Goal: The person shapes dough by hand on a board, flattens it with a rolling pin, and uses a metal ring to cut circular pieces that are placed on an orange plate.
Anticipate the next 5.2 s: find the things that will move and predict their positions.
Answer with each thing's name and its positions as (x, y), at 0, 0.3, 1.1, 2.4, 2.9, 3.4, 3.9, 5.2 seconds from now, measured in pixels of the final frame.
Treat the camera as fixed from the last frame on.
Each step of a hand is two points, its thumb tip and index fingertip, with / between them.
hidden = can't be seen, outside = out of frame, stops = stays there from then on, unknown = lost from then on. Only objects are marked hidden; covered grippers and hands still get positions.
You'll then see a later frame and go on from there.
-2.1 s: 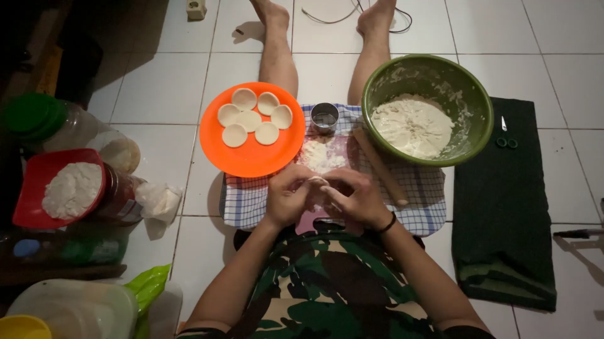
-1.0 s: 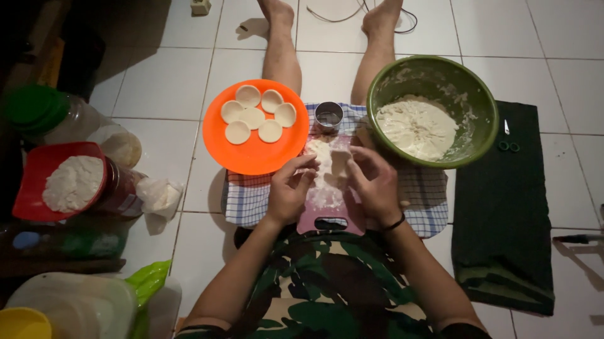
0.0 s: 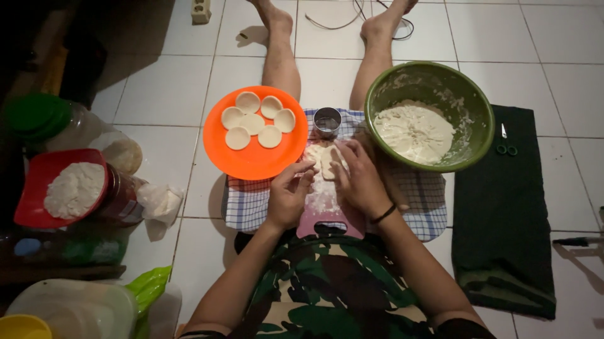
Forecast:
small piece of white dough: (329, 164) (328, 163) (326, 164) (326, 171) (323, 174) (327, 175) (326, 180) (321, 183)
left hand: (311, 170)/(313, 159) (311, 170)/(315, 160) (312, 170)/(314, 159) (323, 176)/(323, 168) (319, 173)/(315, 163) (320, 176)/(320, 166) (318, 180)/(320, 172) (315, 175)/(314, 172)
right hand: (331, 163)/(332, 145) (325, 169)/(334, 146) (322, 174)/(329, 149) (328, 180)/(330, 167) (324, 185)/(322, 181) (325, 183)/(327, 171) (333, 185)/(330, 178) (322, 192)/(323, 178)

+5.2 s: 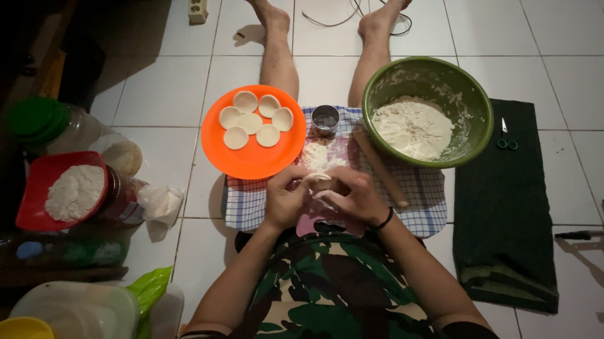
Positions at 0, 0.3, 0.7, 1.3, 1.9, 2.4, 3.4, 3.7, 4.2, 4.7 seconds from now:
left hand: (313, 173)/(312, 170) (317, 176)/(316, 167) (321, 183)/(320, 176) (319, 181)/(321, 176) (323, 176)/(323, 166) (316, 178)/(317, 177) (313, 171)/(310, 162) (321, 176)/(318, 167) (318, 176)/(312, 157) (316, 172)/(317, 167)
right hand: (321, 190)/(321, 176) (323, 189)/(323, 182) (321, 192)/(320, 189) (318, 191)/(326, 197) (324, 174)/(325, 169) (321, 191)/(319, 171) (321, 186)/(320, 162) (321, 189)/(320, 166) (322, 180)/(323, 164) (321, 187)/(322, 167)

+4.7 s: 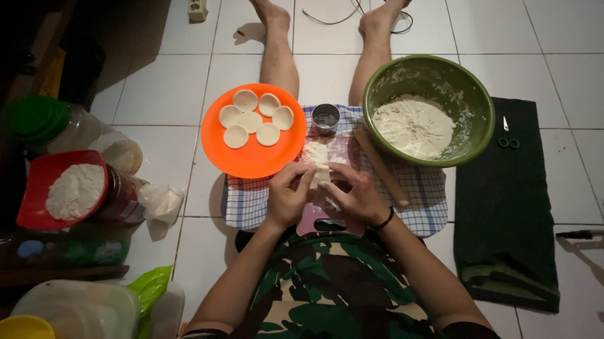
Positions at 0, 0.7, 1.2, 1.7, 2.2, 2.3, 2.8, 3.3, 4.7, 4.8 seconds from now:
left hand: (316, 171)/(317, 166) (319, 176)/(316, 178) (325, 181)/(324, 176) (322, 178)/(316, 163) (313, 173)/(311, 171) (311, 173)/(312, 164) (317, 178)/(315, 176) (321, 177)/(318, 169) (315, 171)/(318, 168) (313, 170)/(318, 168)

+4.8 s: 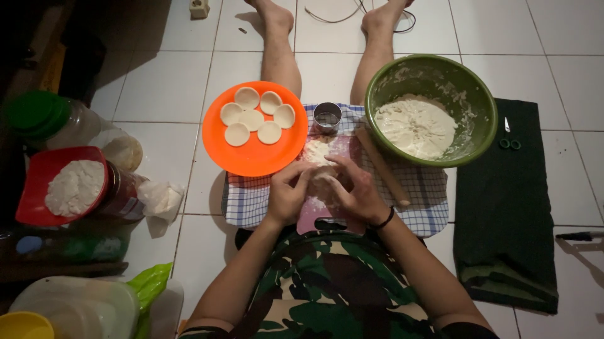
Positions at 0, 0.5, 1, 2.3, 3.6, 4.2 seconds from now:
left hand: (314, 168)/(319, 167) (319, 173)/(319, 170) (324, 176)/(323, 173) (319, 176)/(314, 154) (326, 178)/(323, 172) (327, 179)/(321, 159)

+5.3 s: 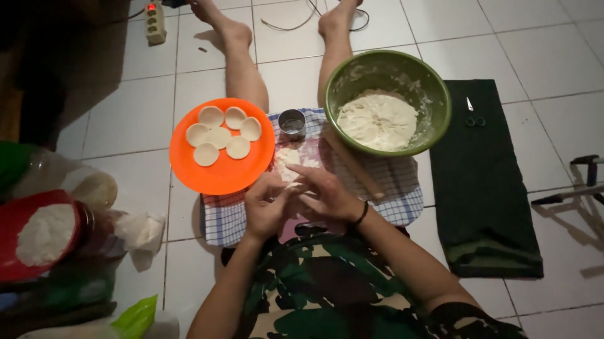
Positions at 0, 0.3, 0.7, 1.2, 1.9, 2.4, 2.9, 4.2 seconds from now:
left hand: (297, 187)/(292, 183) (308, 185)/(305, 181) (306, 191)/(300, 176) (302, 188)/(299, 186) (295, 183)/(289, 177) (292, 181)/(289, 180) (295, 180)/(288, 173) (300, 195)/(298, 178)
right hand: (300, 198)/(288, 166) (305, 194)/(296, 166) (305, 196)/(292, 161) (304, 199)/(293, 163) (304, 185)/(303, 155) (300, 183)/(295, 174) (301, 179)/(299, 168) (303, 190)/(295, 180)

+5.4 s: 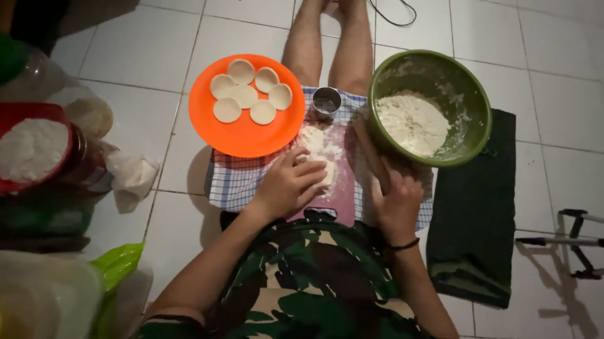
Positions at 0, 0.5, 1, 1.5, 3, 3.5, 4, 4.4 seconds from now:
wooden rolling pin: (372, 156) (370, 155) (359, 160) (334, 161) (355, 157) (326, 158) (324, 159) (325, 164)
left hand: (324, 184)/(324, 176) (329, 189)/(329, 177) (334, 189)/(333, 180) (309, 169)/(317, 144) (322, 160)/(324, 153) (310, 159)/(311, 153) (310, 162)/(305, 161) (316, 171)/(314, 162)
right hand: (373, 179)/(389, 173) (376, 183)/(388, 182) (359, 174)/(374, 166) (352, 175)/(346, 158) (359, 172)/(365, 159) (340, 166)/(332, 156) (339, 166)/(333, 152) (338, 172)/(334, 159)

